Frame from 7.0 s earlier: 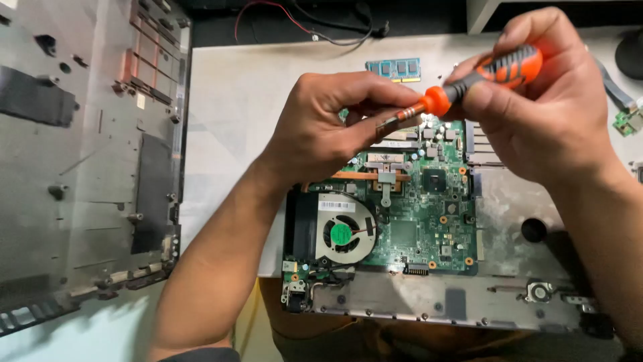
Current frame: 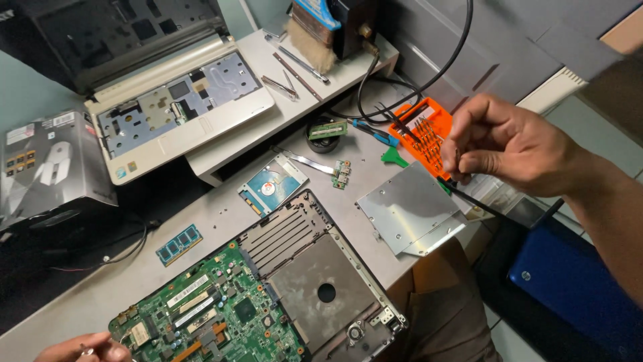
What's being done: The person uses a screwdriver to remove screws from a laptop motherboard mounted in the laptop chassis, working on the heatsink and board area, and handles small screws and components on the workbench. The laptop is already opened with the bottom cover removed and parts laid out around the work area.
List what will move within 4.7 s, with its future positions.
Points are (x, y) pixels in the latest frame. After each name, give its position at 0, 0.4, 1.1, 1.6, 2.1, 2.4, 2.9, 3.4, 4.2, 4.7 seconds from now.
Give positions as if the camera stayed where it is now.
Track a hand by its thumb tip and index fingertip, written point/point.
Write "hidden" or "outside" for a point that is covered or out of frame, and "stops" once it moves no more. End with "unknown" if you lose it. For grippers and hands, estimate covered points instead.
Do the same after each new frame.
orange and black screwdriver: (88, 355) outside outside outside outside outside outside outside outside outside
small metal screwdriver bit: (457, 161) (327, 203) (86, 353) (120, 328) (145, 310) (158, 342) (158, 342) (172, 332) (193, 316) (188, 319)
left hand: (94, 358)/(111, 334) outside/(87, 338) outside outside outside outside outside outside outside outside
right hand: (471, 165)/(460, 141) (336, 227)/(318, 202) (109, 357)/(89, 340) (110, 358)/(96, 337) (157, 317)/(153, 306) (162, 331)/(154, 334) (166, 329)/(155, 336) (161, 341)/(153, 345) (203, 304)/(193, 306) (196, 311)/(191, 310)

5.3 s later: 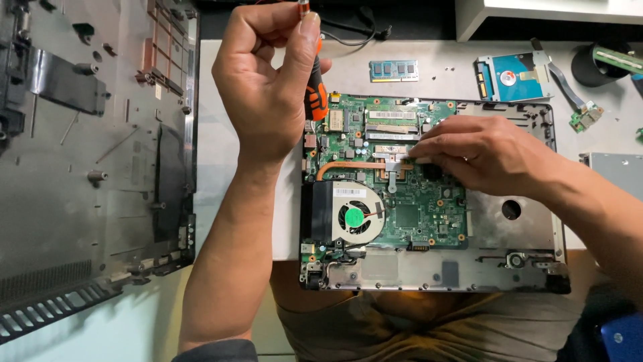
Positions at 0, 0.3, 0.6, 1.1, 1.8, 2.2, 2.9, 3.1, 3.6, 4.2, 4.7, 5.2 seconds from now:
orange and black screwdriver: (314, 74) (316, 74) (325, 75) (364, 86) (384, 137) (387, 136) (372, 102) (376, 102) (387, 106) (389, 108) (408, 81) (454, 60)
small metal screwdriver bit: hidden hidden outside (413, 72) hidden hidden hidden hidden hidden hidden hidden hidden
small metal screwdriver bit: (408, 159) (407, 157) (408, 152) (424, 80) hidden hidden hidden hidden (455, 102) (422, 108) hidden hidden
left hand: (314, 29)/(305, 19) (317, 31)/(305, 19) (335, 36)/(327, 19) (397, 88)/(405, 67) (401, 146)/(421, 128) (404, 151)/(419, 131) (383, 106)/(380, 92) (388, 109)/(386, 92) (409, 122)/(419, 97) (409, 120)/(416, 103) (387, 75)/(384, 37) (403, 108)/(400, 92)
right hand: (432, 155)/(412, 155) (423, 155)/(418, 149) (426, 151)/(418, 142) (423, 97)/(433, 74) (441, 136)/(447, 132) (455, 139)/(468, 140) outside outside (465, 118)/(464, 96) (441, 117)/(438, 101) (424, 124)/(398, 56) (460, 87)/(456, 28)

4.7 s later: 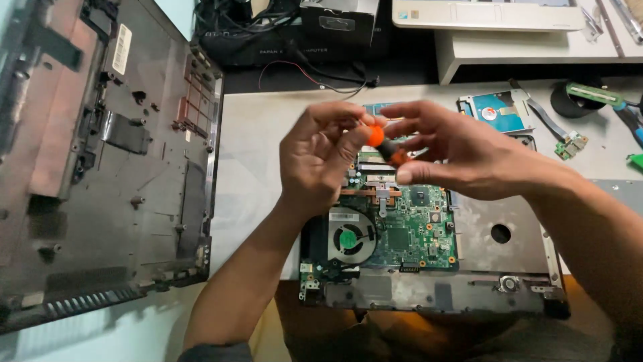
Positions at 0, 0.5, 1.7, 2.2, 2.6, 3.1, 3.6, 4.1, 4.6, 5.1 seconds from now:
orange and black screwdriver: (384, 145) (428, 124) (417, 156) (414, 165) (415, 166) (413, 166) (413, 164) (416, 160) stops
left hand: (368, 140)/(361, 115) (390, 162)/(387, 149) (405, 187)/(418, 150) (407, 189)/(406, 174) (395, 177)/(410, 169) (402, 179)/(405, 166) (416, 185)/(400, 171) (414, 178)/(411, 160) (414, 177)/(408, 165) (418, 186)/(407, 162)
right hand: (407, 176)/(384, 121) (438, 144)/(428, 99) (421, 178)/(430, 124) (414, 192)/(414, 144) (415, 193)/(420, 151) (420, 181)/(417, 154) (424, 174)/(416, 154) (432, 163)/(423, 150) (428, 189)/(418, 155) (424, 180)/(441, 150)

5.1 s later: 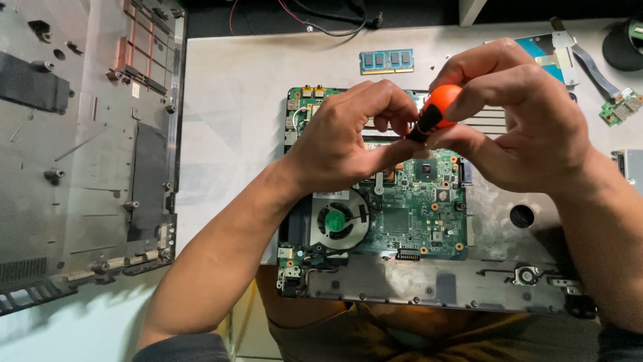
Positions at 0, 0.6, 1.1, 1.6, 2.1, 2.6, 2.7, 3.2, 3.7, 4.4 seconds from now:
orange and black screwdriver: (429, 119) (428, 124) (429, 124) (427, 125) (429, 131) (426, 128) (428, 127) (418, 128) (427, 129) (403, 166)
left hand: (425, 158)/(414, 126) (425, 159)/(412, 132) (345, 152)/(354, 141) (351, 154)/(348, 152) (353, 154)/(356, 151) (353, 153)/(348, 148) (352, 154)/(348, 149) (349, 155)/(349, 152) (360, 136)/(372, 126) (370, 139)/(376, 134)
right hand: (433, 149)/(458, 110) (436, 156)/(424, 97) (454, 125)/(436, 86) (451, 126)/(438, 95) (443, 145)/(437, 106) (438, 155)/(436, 91) (431, 155)/(439, 90) (427, 161)/(428, 84) (437, 148)/(445, 84) (427, 173)/(411, 140)

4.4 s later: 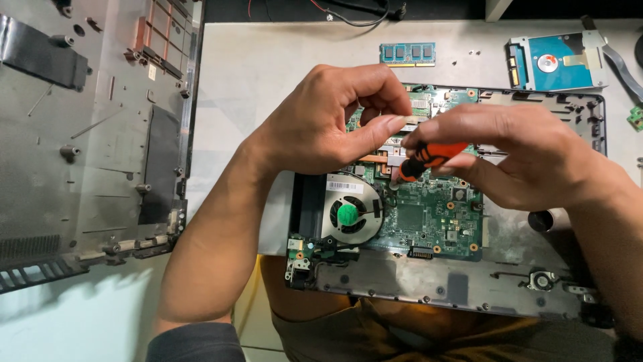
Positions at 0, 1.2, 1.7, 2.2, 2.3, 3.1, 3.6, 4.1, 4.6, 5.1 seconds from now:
orange and black screwdriver: (424, 160) (427, 172) (426, 176) (420, 176) (421, 174) (429, 167) (435, 152) (436, 156) (434, 152) (435, 148)
left hand: (393, 130)/(400, 125) (394, 177)/(421, 169) (389, 179)/(411, 173) (421, 200)/(407, 163) (426, 203)/(400, 163) (419, 203)/(404, 165) (407, 181)/(430, 162) (422, 196)/(414, 160) (421, 188)/(413, 160) (410, 178)/(425, 157)
right hand: (448, 168)/(435, 132) (424, 212)/(423, 156) (432, 213)/(430, 167) (442, 222)/(426, 175) (438, 216)/(433, 170) (443, 219)/(435, 166) (455, 158)/(439, 162) (446, 177)/(446, 153) (452, 203)/(440, 144) (461, 156)/(449, 146)

